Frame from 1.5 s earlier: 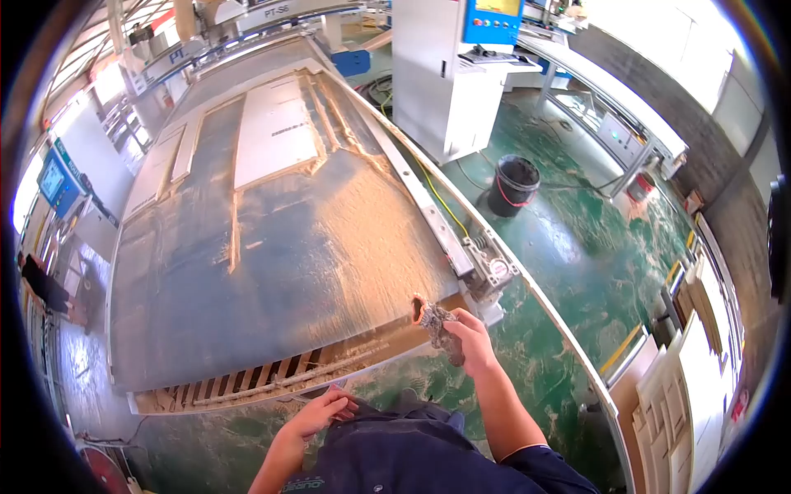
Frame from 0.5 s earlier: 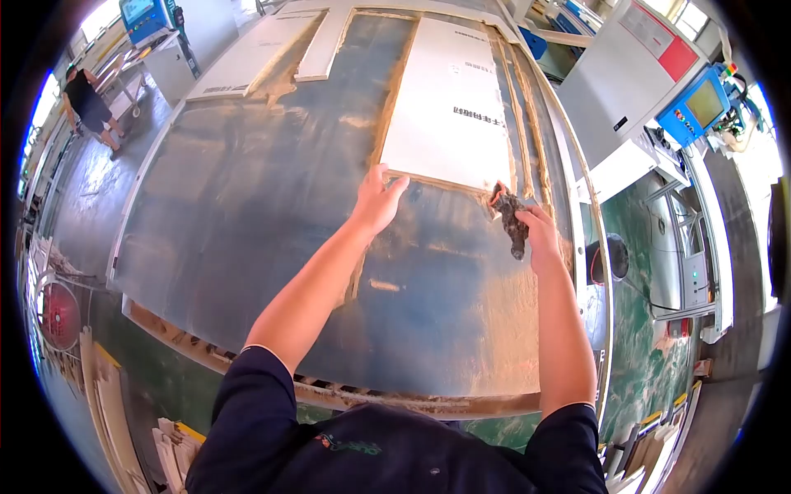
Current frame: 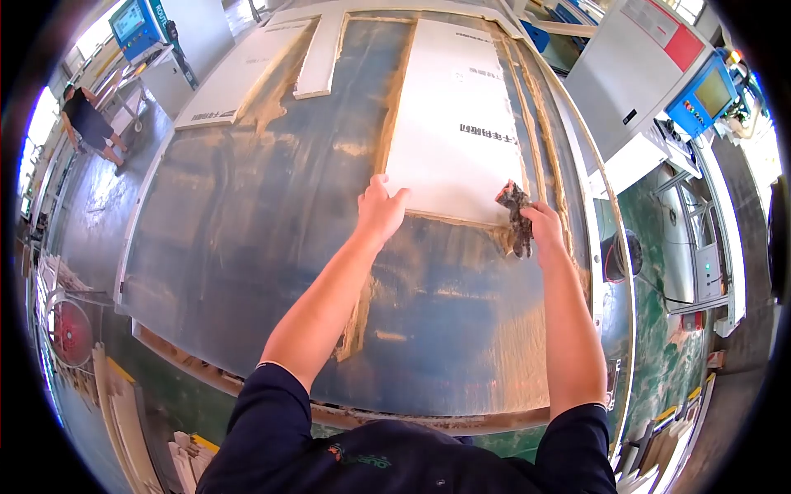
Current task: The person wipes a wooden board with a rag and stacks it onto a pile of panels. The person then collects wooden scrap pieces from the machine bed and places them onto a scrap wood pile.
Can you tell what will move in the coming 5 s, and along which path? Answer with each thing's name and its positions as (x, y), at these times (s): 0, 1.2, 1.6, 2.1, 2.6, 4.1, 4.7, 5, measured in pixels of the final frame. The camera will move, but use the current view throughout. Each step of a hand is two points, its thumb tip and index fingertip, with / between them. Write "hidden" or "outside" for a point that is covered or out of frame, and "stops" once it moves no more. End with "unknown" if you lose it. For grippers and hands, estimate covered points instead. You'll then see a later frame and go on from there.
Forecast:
large white printed board: (452, 101) (443, 493) outside outside outside outside outside (342, 455)
dirty gray rag: (517, 215) (469, 474) (497, 431) (467, 394) (427, 474) (433, 481) (427, 420) (416, 361)
left hand: (407, 192)/(382, 180) (329, 452)/(309, 442) (338, 483)/(337, 469) (371, 493)/(373, 480) outside/(356, 486) outside/(353, 488) outside outside
right hand: (525, 209)/(522, 211) (481, 476)/(480, 475) (504, 441)/(510, 432) (481, 405)/(476, 396) (445, 480)/(442, 478) (435, 484)/(432, 480) (444, 427)/(433, 420) (434, 368)/(422, 360)

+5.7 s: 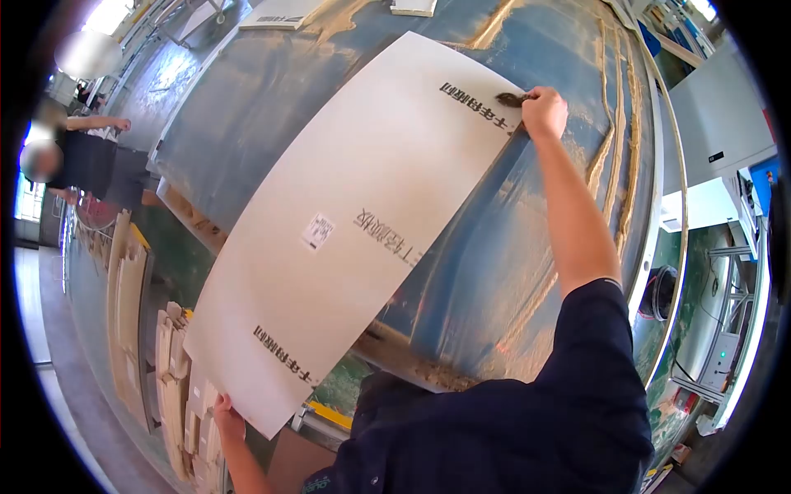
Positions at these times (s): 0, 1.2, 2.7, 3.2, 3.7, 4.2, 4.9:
large white printed board: (344, 222) (331, 260) (225, 352) (251, 343) (272, 328) (300, 297) (312, 267)
dirty gray rag: (513, 100) (253, 181) (239, 413) (262, 391) (290, 396) (317, 373) (465, 118)
left hand: (226, 394)/(228, 383) (226, 390)/(229, 382) (197, 393)/(226, 384) (207, 390)/(231, 383) (221, 394)/(231, 383) (223, 393)/(232, 381) (208, 414)/(215, 401)
right hand: (533, 101)/(528, 94) (254, 188)/(256, 185) (259, 437)/(251, 433) (279, 406)/(260, 397) (300, 416)/(284, 410) (326, 383)/(315, 379) (476, 111)/(469, 103)

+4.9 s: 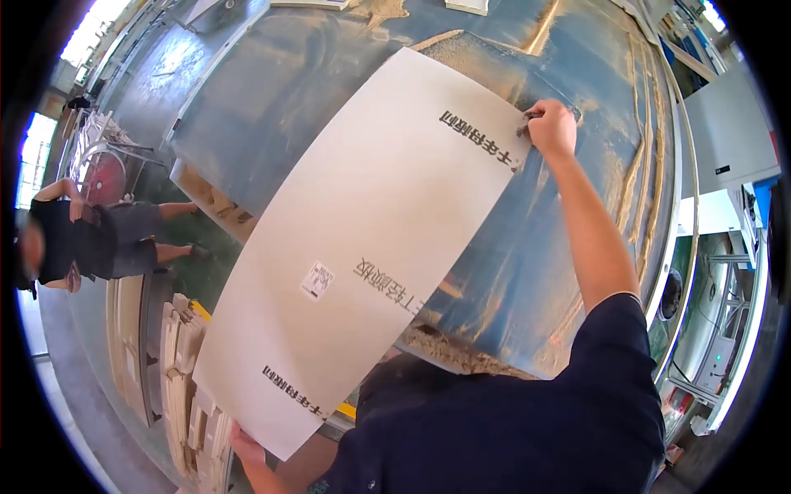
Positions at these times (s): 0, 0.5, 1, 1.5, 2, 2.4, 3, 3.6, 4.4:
large white printed board: (349, 259) (354, 269) (360, 275) (366, 271) (329, 267) (317, 290) (284, 360) (314, 463) outside
dirty gray rag: (528, 121) (498, 72) (420, 14) (448, 5) (477, 74) (487, 63) (476, 32) (381, 56) hidden
left hand: (236, 420)/(242, 405) (234, 418)/(241, 406) (230, 415)/(238, 404) (233, 415)/(240, 403) (250, 404)/(255, 395) (253, 394)/(261, 385) (257, 460)/(263, 450) outside outside
right hand: (539, 116)/(532, 108) (510, 64)/(503, 58) (434, 14)/(429, 8) (454, 7)/(451, 6) (477, 70)/(470, 70) (488, 53)/(478, 52) (478, 25)/(469, 18) (377, 48)/(366, 41) (110, 267)/(114, 262)

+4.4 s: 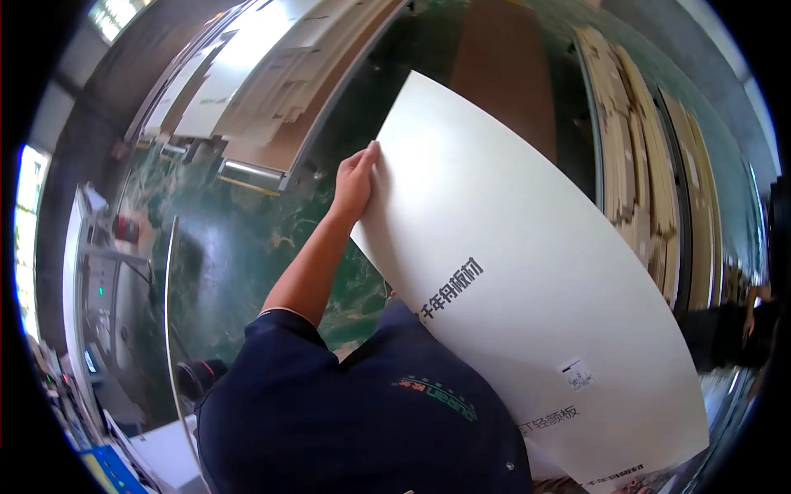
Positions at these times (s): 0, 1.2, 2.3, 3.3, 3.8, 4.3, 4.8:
large white printed board: (544, 321) (401, 224) (132, 205) (117, 130) (138, 92) (150, 71) (164, 56)
dirty gray rag: hidden (593, 95) (213, 18) (169, 27) (192, 18) (191, 10) (208, 4)
left hand: (371, 145)/(385, 155) (241, 359)/(251, 341) (135, 350)/(141, 342) (94, 209)/(104, 210) (101, 163)/(109, 168) (112, 150)/(119, 155) (119, 127)/(125, 133)
right hand: (680, 453)/(680, 447) (593, 86)/(587, 86) (212, 15)/(211, 15) (167, 25)/(170, 26) (192, 16)/(192, 18) (191, 8)/(191, 10) (208, 2)/(208, 4)

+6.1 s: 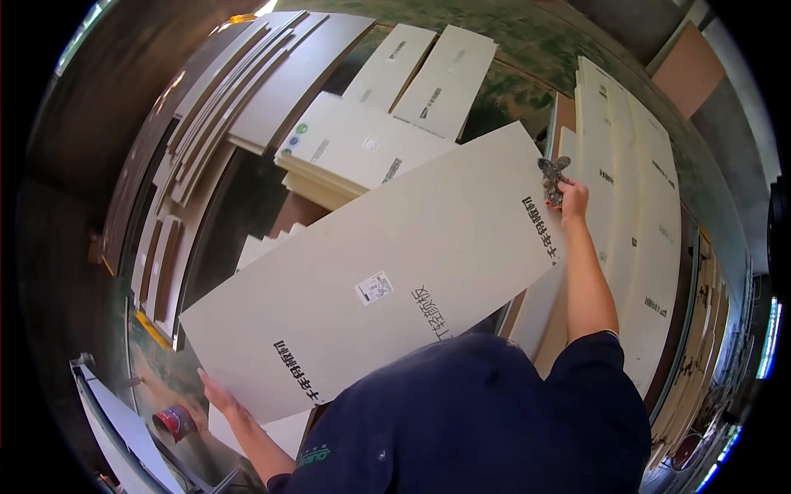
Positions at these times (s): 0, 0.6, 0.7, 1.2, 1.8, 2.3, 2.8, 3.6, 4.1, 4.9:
large white printed board: (381, 278) (419, 160) (419, 146) (422, 136) (428, 102) (444, 74) (452, 69) (419, 65) (416, 77) (418, 83)
dirty gray rag: (554, 179) (537, 92) (536, 83) (531, 51) (482, 33) (505, 4) (506, 10) (459, 8) (461, 16) (464, 21)
left hand: (200, 371)/(214, 362) (201, 275)/(215, 275) (205, 257)/(218, 258) (247, 270)/(263, 269) (294, 227)/(304, 249) (326, 188)/(336, 204) (353, 140)/(362, 159) (361, 115)/(367, 132) (360, 121)/(366, 135) (366, 112)/(370, 130)
right hand: (560, 182)/(554, 179) (542, 93)/(537, 92) (541, 81)/(535, 80) (534, 49)/(530, 49) (483, 30)/(480, 32) outside/(503, 2) (507, 6)/(505, 9) (456, 5)/(455, 7) (457, 11)/(457, 15) (463, 17)/(462, 21)

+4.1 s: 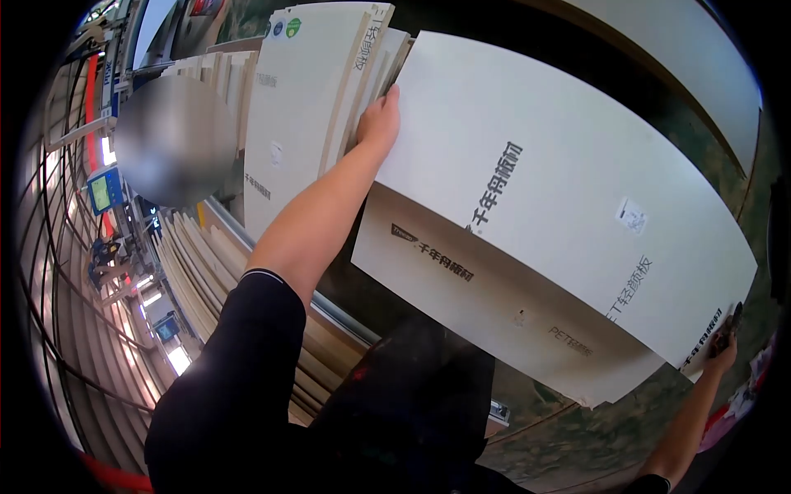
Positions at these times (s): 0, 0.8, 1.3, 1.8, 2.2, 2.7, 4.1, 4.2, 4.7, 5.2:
large white printed board: (599, 198) (595, 197) (594, 193) (592, 205) (618, 229) (621, 227) (630, 218) stops
dirty gray rag: (723, 333) (721, 325) (716, 323) (697, 364) (540, 417) (545, 402) (542, 433) (559, 429) (511, 395) (322, 330)
left hand: (394, 88)/(394, 104) (404, 97)/(380, 114) (410, 98)/(375, 103) (429, 99)/(391, 102) (651, 164)/(652, 113) (683, 200)/(674, 158) (367, 432)/(373, 407) (353, 451)/(374, 427) (331, 382)/(337, 370) (215, 362)/(212, 358)
right hand: (733, 332)/(729, 327) (726, 327)/(723, 321) (720, 326)/(718, 319) (700, 369)/(700, 362) (547, 422)/(551, 411) (546, 404)/(549, 396) (552, 433)/(549, 426) (571, 431)/(569, 422) (510, 398)/(512, 387) (318, 333)/(323, 326)

